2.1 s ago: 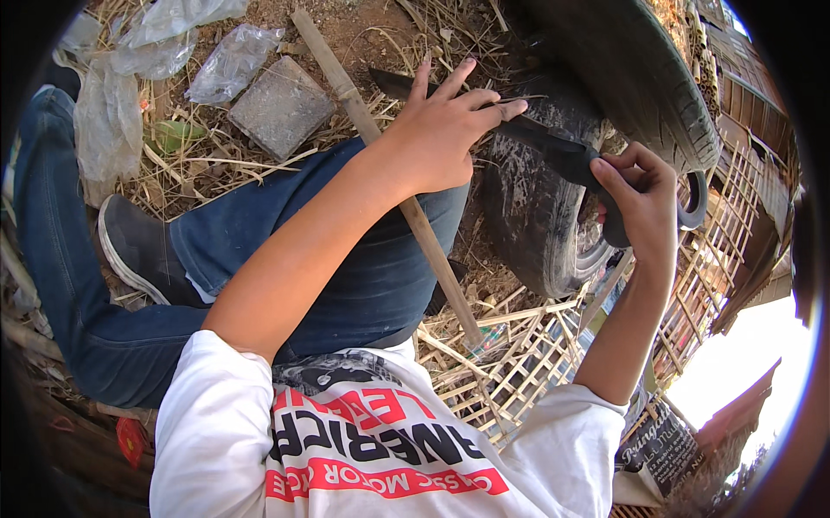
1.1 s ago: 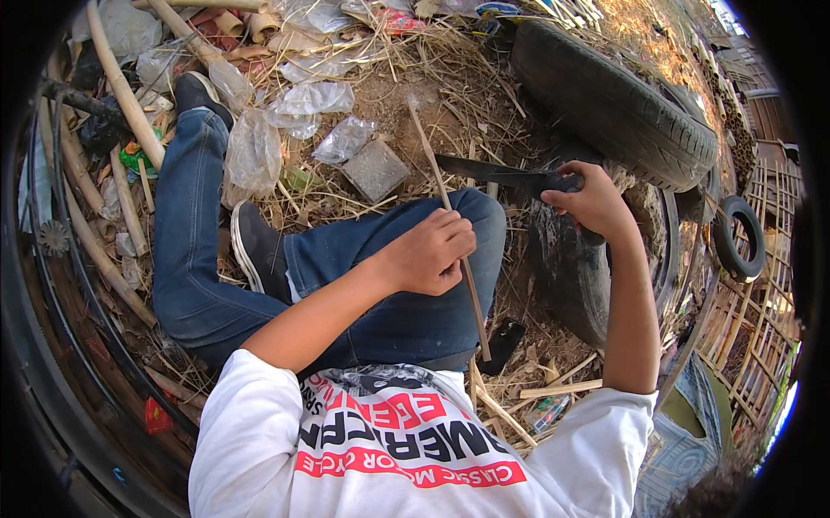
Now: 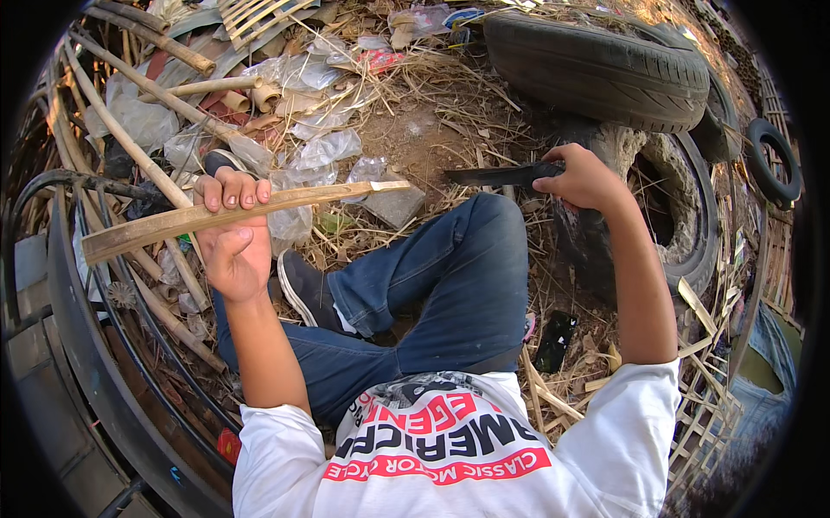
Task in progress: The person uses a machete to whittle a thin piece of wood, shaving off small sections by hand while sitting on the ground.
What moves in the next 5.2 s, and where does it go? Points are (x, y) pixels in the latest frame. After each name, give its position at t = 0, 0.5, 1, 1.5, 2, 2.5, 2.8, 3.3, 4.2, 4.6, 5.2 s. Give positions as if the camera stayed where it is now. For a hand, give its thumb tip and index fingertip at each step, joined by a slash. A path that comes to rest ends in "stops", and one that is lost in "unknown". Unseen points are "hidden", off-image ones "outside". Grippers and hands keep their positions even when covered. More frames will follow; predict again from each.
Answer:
black-handled machete: (510, 175) (503, 187) (378, 191) (362, 191) (352, 186) (350, 195) (354, 188) (337, 190) (342, 186) (347, 188) (355, 181)
thin flat wooden stick: (253, 207) (231, 193) (229, 218) (260, 219) (285, 222) (288, 213) (280, 211) (269, 228) (276, 223) (274, 234) (253, 232)
left hand: (246, 238)/(215, 204) (197, 197)/(237, 180) (227, 241)/(249, 202) (255, 344)/(181, 179) (187, 370)/(216, 246) (154, 331)/(219, 234) (136, 304)/(200, 227) (134, 299)/(194, 235) (134, 314)/(200, 242) (133, 314)/(196, 250) (157, 343)/(204, 239)
right hand: (540, 187)/(548, 166) (544, 217)/(554, 181) (415, 268)/(424, 242) (400, 280)/(414, 246) (388, 272)/(397, 238) (392, 277)/(399, 242) (392, 273)/(400, 237) (385, 272)/(389, 237) (383, 273)/(389, 235) (385, 272)/(391, 236) (399, 267)/(405, 237)

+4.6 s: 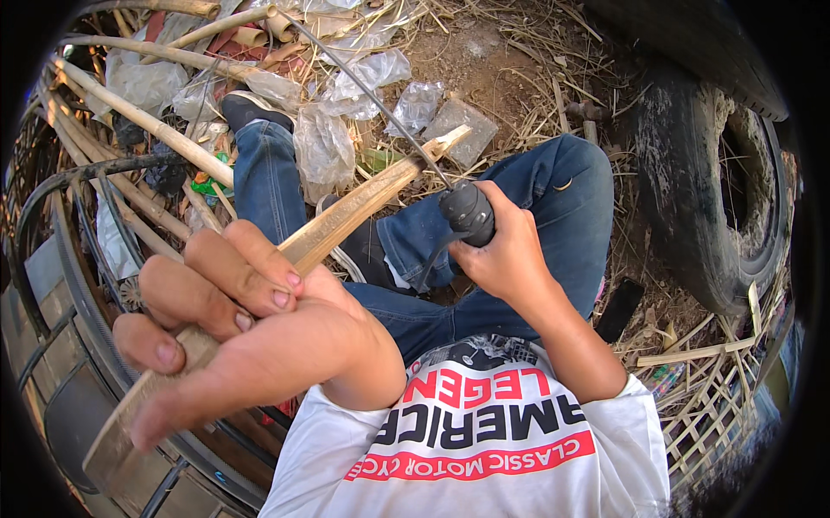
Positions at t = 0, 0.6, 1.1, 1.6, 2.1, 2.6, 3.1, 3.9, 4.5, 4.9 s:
black-handled machete: (401, 128) (411, 117) (408, 98) (392, 109) (416, 105) (421, 119) (424, 124) (419, 82) (471, 68) (483, 68)
thin flat wooden stick: (292, 255) (251, 295) (152, 305) (189, 422) (208, 309) (255, 373) (266, 356) (450, 9) (573, 6) (571, 14)
left hand: (126, 438)/(167, 326) (168, 464)/(171, 313) (205, 482)/(219, 246) outside/(198, 293) outside/(268, 181) outside/(276, 254) outside/(288, 280) (151, 496)/(36, 269) (150, 456)/(82, 299) (121, 432)/(96, 282)
right hand: (453, 238)/(462, 192) (468, 227)/(477, 189) (472, 220)/(481, 181) (468, 235)/(476, 190) (478, 222)/(486, 187) (482, 231)/(490, 199) (483, 237)/(491, 202) (479, 202)/(484, 172) (518, 184)/(523, 172) (532, 178)/(533, 163)

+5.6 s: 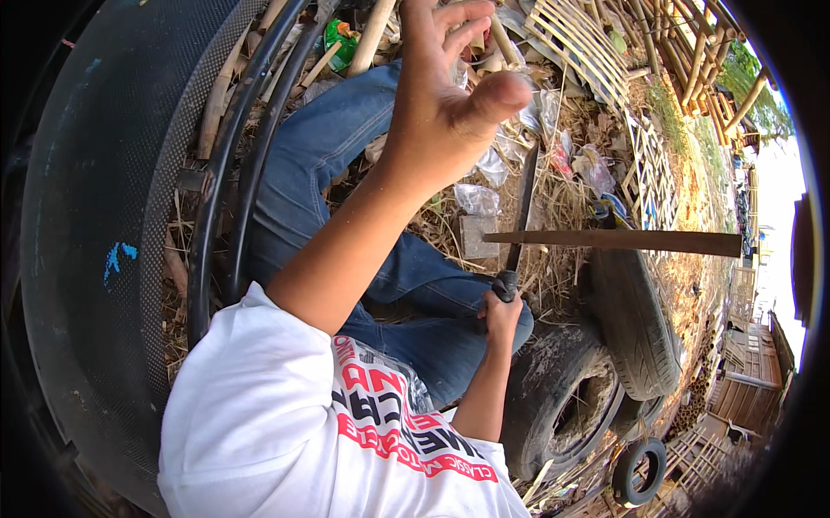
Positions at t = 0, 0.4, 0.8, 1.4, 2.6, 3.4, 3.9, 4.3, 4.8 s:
black-handled machete: (520, 225) (527, 224) (511, 203) (497, 229) (489, 230) (499, 203) (495, 222) (485, 248) (510, 253)
thin flat wooden stick: (603, 240) (604, 268) (627, 204) (589, 158) (549, 137) (558, 131) (552, 138) (516, 135) (517, 184)
left hand: (527, 120)/outside (571, 205)/outside (614, 304)/(649, 178) (635, 151)/(590, 149) (585, 99)/(551, 122) (597, 95)/(564, 117) (595, 90)/(556, 118) (536, 48)/(520, 90) (488, 163)/(511, 148)
right hand: (490, 291)/(495, 291) (495, 294)/(498, 292) (478, 274)/(480, 274) (470, 268)/(481, 262) (464, 269)/(476, 265) (469, 276)/(480, 269) (462, 290)/(474, 284) (458, 311)/(472, 302) (467, 322)/(480, 315)

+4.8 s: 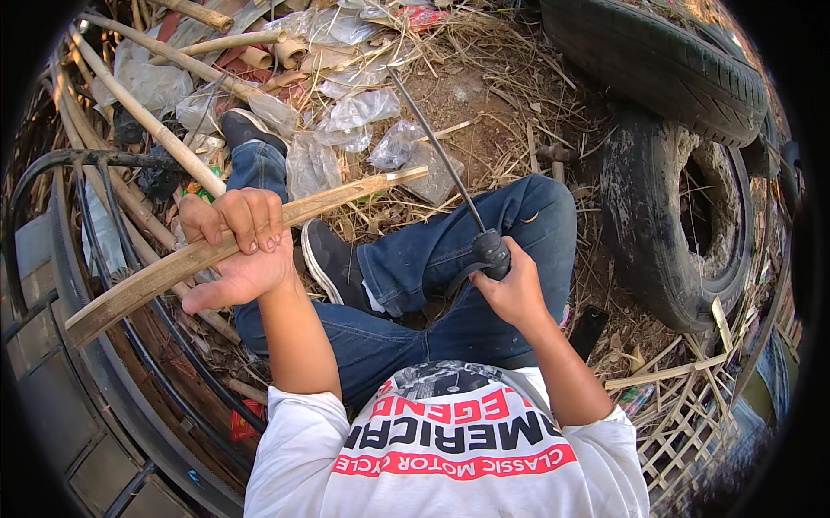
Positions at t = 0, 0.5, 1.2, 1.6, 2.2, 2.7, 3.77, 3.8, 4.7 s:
black-handled machete: (449, 168) (364, 168) (376, 167) (377, 166) (354, 181) (364, 183) (363, 189) (367, 182) (341, 208)
thin flat wooden stick: (257, 228) (267, 257) (296, 289) (296, 289) (295, 283) (299, 296) (292, 300) (292, 302) (301, 322)
left hand: (177, 332)/(210, 235) (189, 336)/(241, 245) (230, 383)/(264, 276) (234, 386)/(269, 279) (231, 377)/(274, 280) (235, 381)/(291, 286) (228, 385)/(270, 300) (228, 384)/(269, 299) (244, 408)/(285, 319)
right hand: (476, 273)/(487, 250) (422, 264)/(429, 230) (431, 260)/(439, 227) (433, 261)/(438, 231) (418, 275)/(421, 239) (430, 278)/(433, 246) (424, 275)/(424, 244) (427, 272)/(428, 242) (421, 278)/(424, 250)

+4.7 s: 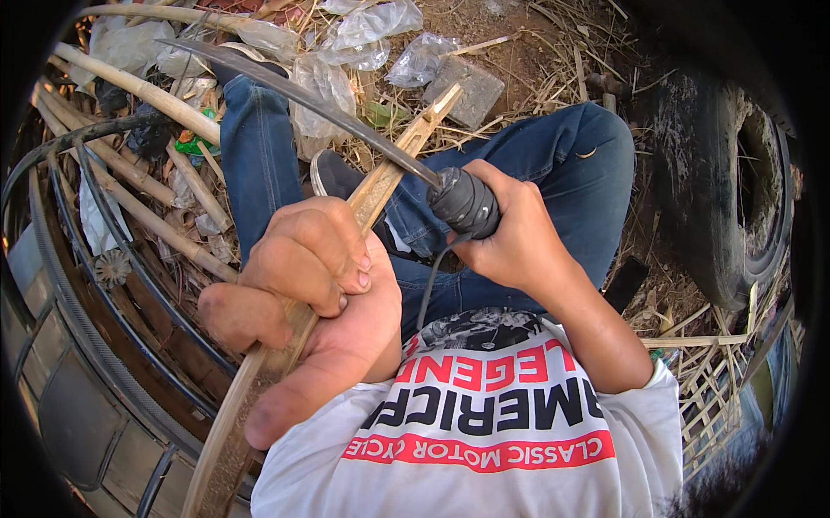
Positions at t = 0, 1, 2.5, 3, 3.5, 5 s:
black-handled machete: (363, 132) (406, 42) outside outside (462, 18) (407, 92)
thin flat wooden stick: (318, 278) (232, 123) (379, 220) (379, 192) (202, 184) hidden
left hand: (250, 440)/(291, 312) outside (132, 277)/(114, 262) (376, 221)/(358, 218) (329, 147)/(284, 153) unknown
right hand: (466, 220)/(470, 185) (487, 180)/(492, 141) (463, 86)/(460, 50) (548, 117)/(544, 91) (534, 167)/(526, 139) (478, 201)/(484, 163)

